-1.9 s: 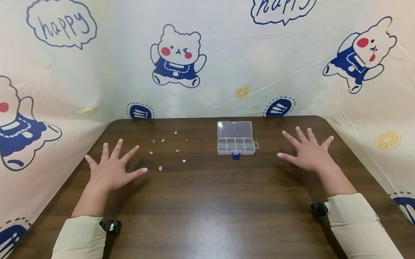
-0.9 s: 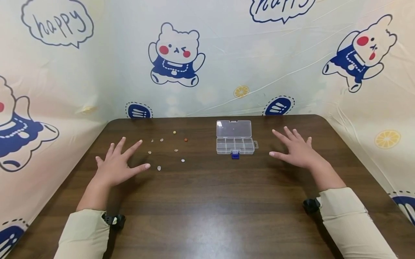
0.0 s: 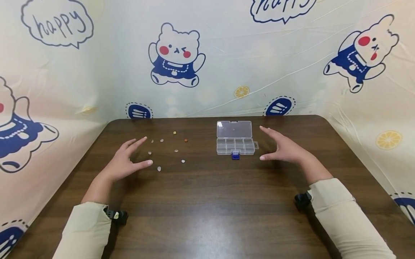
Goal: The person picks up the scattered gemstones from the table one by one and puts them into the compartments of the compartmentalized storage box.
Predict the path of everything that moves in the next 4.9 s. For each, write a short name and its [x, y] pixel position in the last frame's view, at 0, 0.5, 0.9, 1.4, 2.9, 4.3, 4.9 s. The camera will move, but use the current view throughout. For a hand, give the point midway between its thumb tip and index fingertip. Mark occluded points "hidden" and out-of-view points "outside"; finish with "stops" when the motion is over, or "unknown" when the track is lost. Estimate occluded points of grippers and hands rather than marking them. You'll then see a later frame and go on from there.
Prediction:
small pale yellowish gemstone: [150, 153] [150, 153] [150, 153] [150, 153] [150, 153] [154, 155] [161, 153]
left hand: [141, 150] [142, 150] [143, 151] [143, 153] [143, 156] [146, 158] [153, 156]
right hand: [254, 142] [253, 140] [251, 141] [247, 142] [245, 145] stops

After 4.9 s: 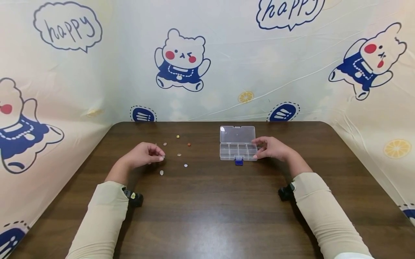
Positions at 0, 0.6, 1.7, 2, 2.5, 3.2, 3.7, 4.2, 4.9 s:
small pale yellowish gemstone: [164, 157] [173, 154] [192, 152] [199, 151] [209, 150] [218, 143] [222, 143] [224, 145] [225, 151]
left hand: [157, 159] [166, 154] [186, 153] [193, 153] [203, 152] [212, 144] [215, 144] [218, 146] [211, 143]

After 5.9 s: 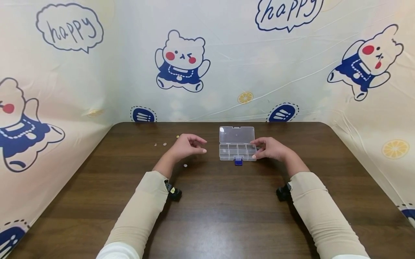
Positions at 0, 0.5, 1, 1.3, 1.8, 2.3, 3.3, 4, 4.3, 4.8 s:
white gemstone: [185, 165] [185, 165] [185, 165] [185, 165] [185, 165] [185, 165] [186, 165] [188, 162] [191, 159] [194, 156]
left hand: [199, 147] [193, 151] [188, 154] [185, 157] [181, 163] [179, 166] [180, 167] [182, 164] [185, 161] [188, 158]

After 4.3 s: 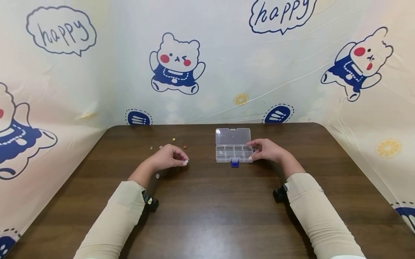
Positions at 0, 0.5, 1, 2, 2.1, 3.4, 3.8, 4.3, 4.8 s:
white gemstone: [187, 162] [190, 159] [196, 157] [211, 152] [211, 152] [226, 148] [228, 146] [228, 146] [229, 153]
left hand: [181, 164] [184, 161] [190, 160] [205, 155] [206, 154] [221, 150] stops

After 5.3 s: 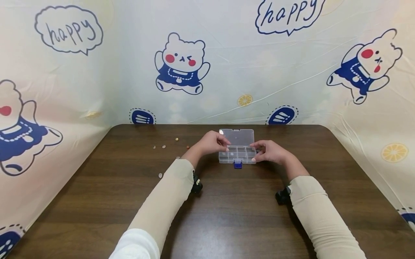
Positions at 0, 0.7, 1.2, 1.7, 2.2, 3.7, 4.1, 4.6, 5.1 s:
left hand: [223, 149] [219, 149] [214, 152] [207, 154] [200, 154] [172, 158] [163, 162] [159, 167] [155, 174]

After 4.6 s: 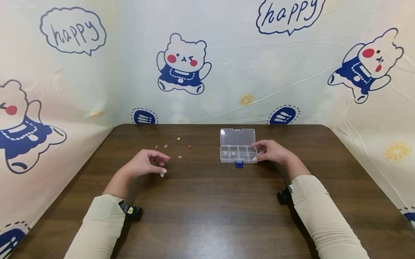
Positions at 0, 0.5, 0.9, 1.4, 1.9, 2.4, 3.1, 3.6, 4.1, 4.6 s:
pale gray oval gemstone: [162, 175] [162, 175] [162, 175] [162, 175] [162, 176] [163, 169] [167, 160] [173, 157] [180, 156] [187, 155]
left hand: [160, 166] [157, 173] [156, 176] [156, 178] [156, 178] [157, 171] [162, 161] [168, 158] [175, 157] [182, 157]

